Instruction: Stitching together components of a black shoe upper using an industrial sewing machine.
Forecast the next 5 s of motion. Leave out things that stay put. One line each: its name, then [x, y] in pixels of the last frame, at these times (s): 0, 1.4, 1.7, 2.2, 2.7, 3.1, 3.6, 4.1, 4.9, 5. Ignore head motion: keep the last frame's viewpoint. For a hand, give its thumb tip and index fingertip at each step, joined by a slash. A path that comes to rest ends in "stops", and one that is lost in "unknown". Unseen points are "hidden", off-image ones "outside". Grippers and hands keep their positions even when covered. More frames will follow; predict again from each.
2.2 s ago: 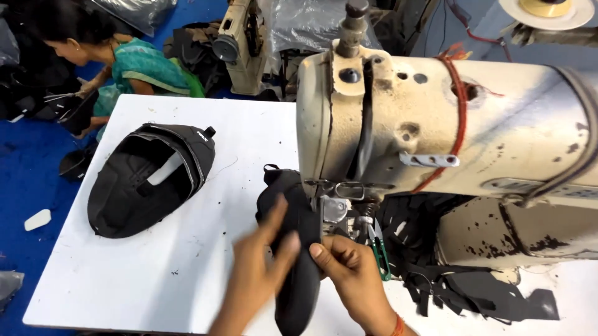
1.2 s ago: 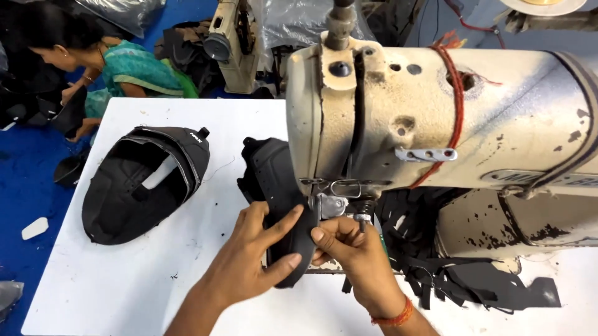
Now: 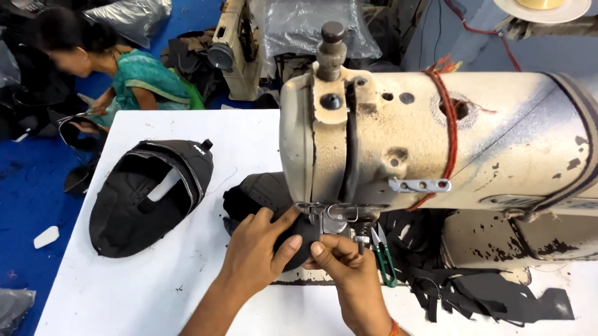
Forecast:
black shoe upper: [271, 210] [296, 244] [296, 244] [282, 214] [282, 214] [282, 214] hidden hidden hidden hidden
black shoe upper: [143, 201] [143, 201] [143, 201] [145, 216] outside [316, 302] [291, 257] [288, 238] [297, 265] [298, 272]
left hand: [300, 237]/[296, 207] [282, 227]/[269, 220] [287, 231]/[275, 221] [195, 244]/[174, 213] outside [301, 245]/[299, 234] [305, 172]/[300, 149] [306, 284]/[298, 250] [322, 308]/[307, 260] [317, 307]/[310, 264]
right hand: [317, 248]/[309, 244] [319, 248]/[315, 253] [317, 264]/[314, 264] [299, 294]/[304, 292] outside [336, 271]/[349, 285] [316, 235]/[322, 254] [320, 237]/[313, 250] [382, 159]/[383, 137] [383, 196]/[373, 196]

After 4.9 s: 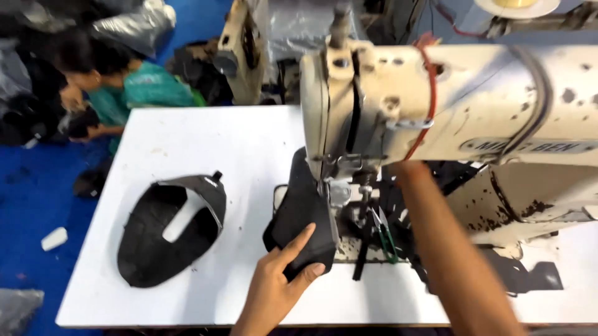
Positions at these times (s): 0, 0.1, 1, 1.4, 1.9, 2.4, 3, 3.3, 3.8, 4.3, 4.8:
black shoe upper: [303, 219] [303, 224] [297, 206] [298, 198] [300, 202] [287, 195] [297, 198] [301, 203] [310, 231] [292, 201] [287, 183]
left hand: [324, 267]/[311, 227] [320, 265]/[313, 230] [304, 227]/[302, 200] [304, 196]/[297, 174] [312, 207]/[303, 166] [298, 178]/[284, 146] [304, 215]/[298, 182] [301, 188]/[293, 164] [299, 177]/[290, 156] [317, 246]/[305, 212] [312, 203]/[303, 180]
right hand: [377, 141]/[378, 121] [379, 173]/[369, 174] [328, 218]/[323, 216] [322, 221]/[311, 216] [325, 228]/[315, 219] [318, 225]/[314, 218] [322, 239]/[314, 240] [320, 216]/[312, 220] [323, 251]/[324, 261] [325, 216]/[319, 222] [325, 217]/[321, 221]

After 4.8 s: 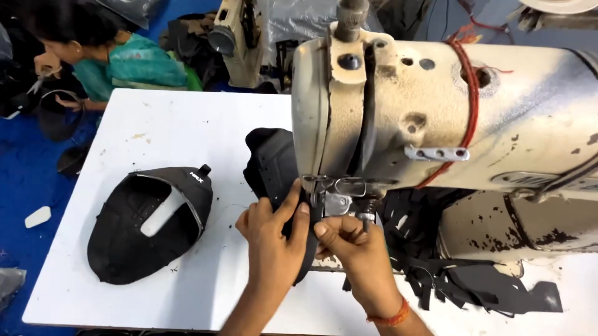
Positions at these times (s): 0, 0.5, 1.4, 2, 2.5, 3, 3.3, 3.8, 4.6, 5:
black shoe upper: [280, 191] [277, 176] [271, 186] [297, 227] [299, 218] [297, 191] [280, 214] [280, 214] hidden hidden
black shoe upper: [148, 225] [148, 225] [148, 225] [148, 225] [148, 225] [148, 225] [139, 234] outside [306, 261] [294, 243]
left hand: [308, 211]/[299, 184] [305, 221]/[304, 186] [303, 203]/[304, 175] [294, 224]/[272, 201] [295, 206]/[271, 188] [317, 164]/[306, 151] [164, 241]/[138, 223] outside [307, 189]/[315, 174] [300, 167]/[291, 140]
right hand: [321, 228]/[316, 231] [323, 226]/[315, 225] [317, 226]/[315, 222] [320, 226]/[318, 234] [321, 223]/[318, 231] [315, 258]/[313, 265] [304, 274]/[309, 278] outside/[273, 290] [330, 229]/[329, 242] [321, 233]/[330, 248]

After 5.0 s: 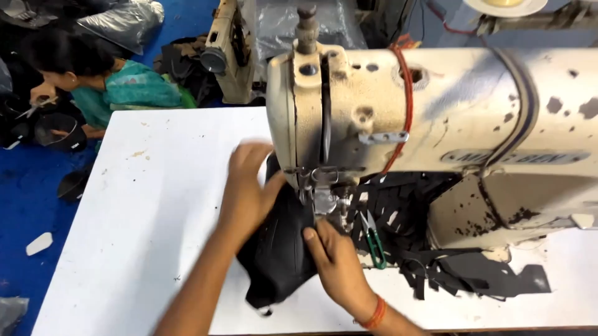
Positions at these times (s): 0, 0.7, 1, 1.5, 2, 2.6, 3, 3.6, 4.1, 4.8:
black shoe upper: [280, 241] [270, 216] [283, 219] [281, 224] [281, 233] [275, 236] [281, 219] [278, 209] [273, 218] [271, 211]
left hand: [283, 173]/[273, 149] [280, 261]/[276, 232] [288, 241]/[282, 214] [293, 257]/[285, 224] [296, 263]/[287, 234] [285, 254]/[283, 216] [286, 218]/[282, 194] [277, 185]/[280, 166] [281, 237]/[274, 205] [280, 217]/[274, 188]
right hand: [307, 232]/[317, 246] [346, 212]/[355, 201] [353, 171]/[350, 154] [343, 176]/[341, 169] [321, 228]/[304, 226] [310, 241]/[302, 238] [304, 246]/[298, 248] [307, 236]/[301, 229] [307, 246]/[301, 242] [305, 242]/[300, 239]

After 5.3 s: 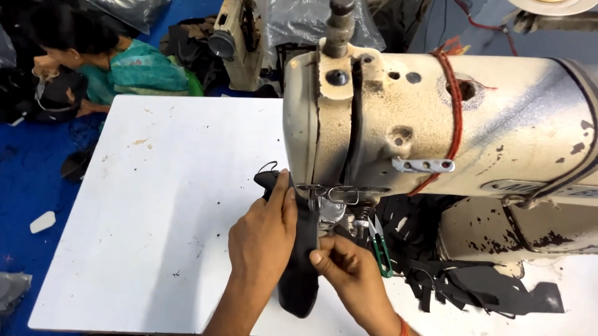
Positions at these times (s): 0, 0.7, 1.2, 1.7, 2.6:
black shoe upper: [298, 243] [287, 232] [273, 195] [273, 188] [274, 197]
left hand: [294, 197]/[286, 170] [304, 291]/[290, 243] [298, 227]/[290, 198] [294, 250]/[299, 203] [303, 227]/[304, 191]
right hand: [314, 256]/[313, 256] [317, 235]/[314, 243] [319, 230]/[314, 237] [320, 234]/[315, 238] [313, 237]/[306, 231]

